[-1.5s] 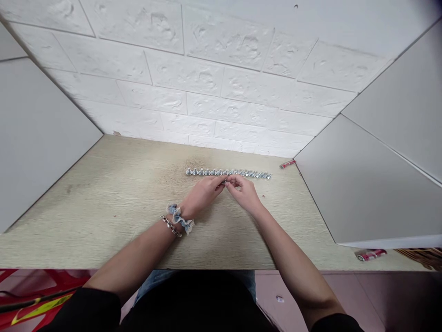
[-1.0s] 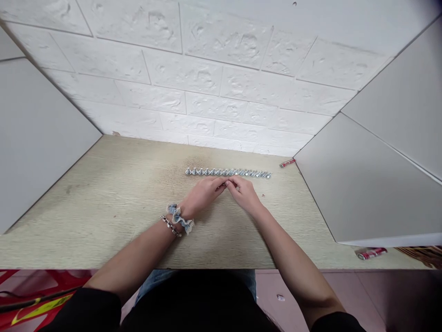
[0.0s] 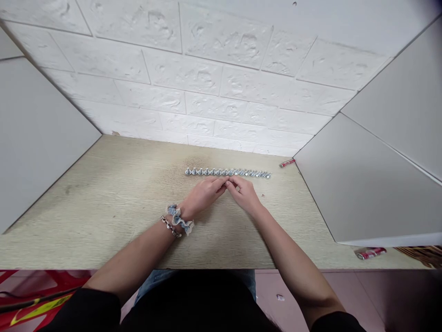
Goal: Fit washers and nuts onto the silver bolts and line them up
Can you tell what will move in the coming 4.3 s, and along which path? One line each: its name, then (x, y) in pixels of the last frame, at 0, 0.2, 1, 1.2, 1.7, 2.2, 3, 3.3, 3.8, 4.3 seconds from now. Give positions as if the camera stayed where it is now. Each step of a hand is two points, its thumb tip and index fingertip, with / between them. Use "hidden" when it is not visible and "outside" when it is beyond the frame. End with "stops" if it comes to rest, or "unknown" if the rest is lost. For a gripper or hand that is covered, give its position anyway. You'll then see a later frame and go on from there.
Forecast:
right hand: (227, 183)/(227, 189) (227, 182)/(229, 191) (226, 182)/(229, 191) (226, 183)/(227, 187) (228, 181)/(225, 184) (226, 184)/(222, 180) (226, 185)/(224, 182) (226, 183)/(225, 187) (226, 184)/(224, 181) (226, 181)/(228, 187)

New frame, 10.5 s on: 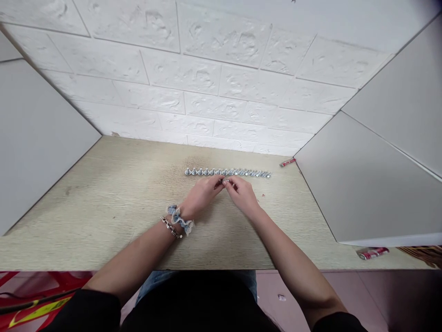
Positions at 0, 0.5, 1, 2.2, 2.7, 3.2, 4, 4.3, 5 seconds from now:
silver bolt with washer and nut: (225, 182) (238, 174) (275, 174) stops
silver bolt with washer and nut: (233, 172) (233, 172) (233, 172) (233, 172) (237, 172) (225, 178) stops
left hand: (225, 185)/(226, 180) (225, 187)/(226, 185) (223, 185)/(222, 189) (226, 189)/(225, 192) (227, 189)/(227, 191) (227, 185)/(228, 175) (228, 184)/(227, 177) stops
right hand: (225, 182)/(223, 185) (239, 174)/(240, 177) (279, 172)/(277, 172) (240, 173)/(236, 168) (239, 170)/(237, 171) (228, 180)/(225, 180) (227, 177)/(226, 184) (227, 177)/(228, 187) (226, 180)/(224, 179)

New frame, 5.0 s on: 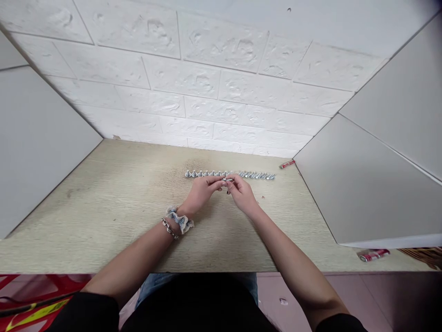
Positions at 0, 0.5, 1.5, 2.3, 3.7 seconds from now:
right hand: (226, 182)/(224, 181) (225, 185)/(222, 180) (228, 185)/(224, 183) (237, 174)/(235, 189) (226, 185)/(225, 183)

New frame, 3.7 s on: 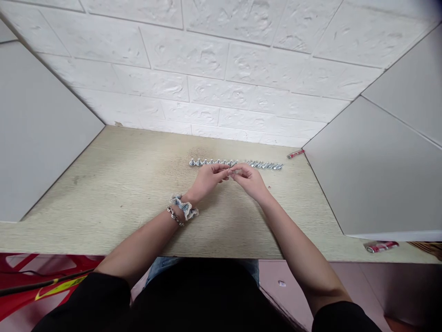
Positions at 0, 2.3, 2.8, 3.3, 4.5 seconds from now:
right hand: (231, 174)/(230, 172) (236, 165)/(234, 172) (232, 168)/(232, 174) (233, 166)/(230, 172) (230, 170)/(229, 173)

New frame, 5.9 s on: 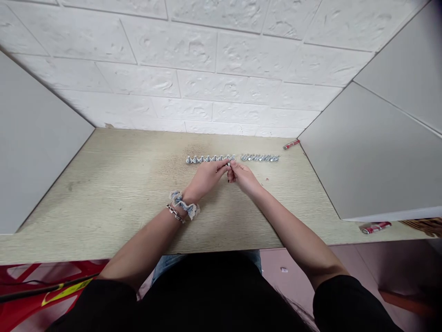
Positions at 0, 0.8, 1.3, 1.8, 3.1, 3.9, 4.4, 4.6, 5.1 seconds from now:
left hand: (230, 167)/(231, 170) (227, 167)/(230, 164) (228, 170)/(234, 165) (227, 169)/(230, 163) (227, 167)/(231, 161) (229, 170)/(234, 163) (227, 168)/(230, 159) (227, 168)/(231, 162) (228, 168)/(232, 162)
right hand: (231, 159)/(229, 173) (227, 167)/(225, 168) (231, 160)/(226, 170) (227, 167)/(225, 164) (228, 166)/(225, 163) (233, 158)/(230, 172) (227, 164)/(226, 165) (228, 167)/(226, 163) (233, 163)/(232, 160)

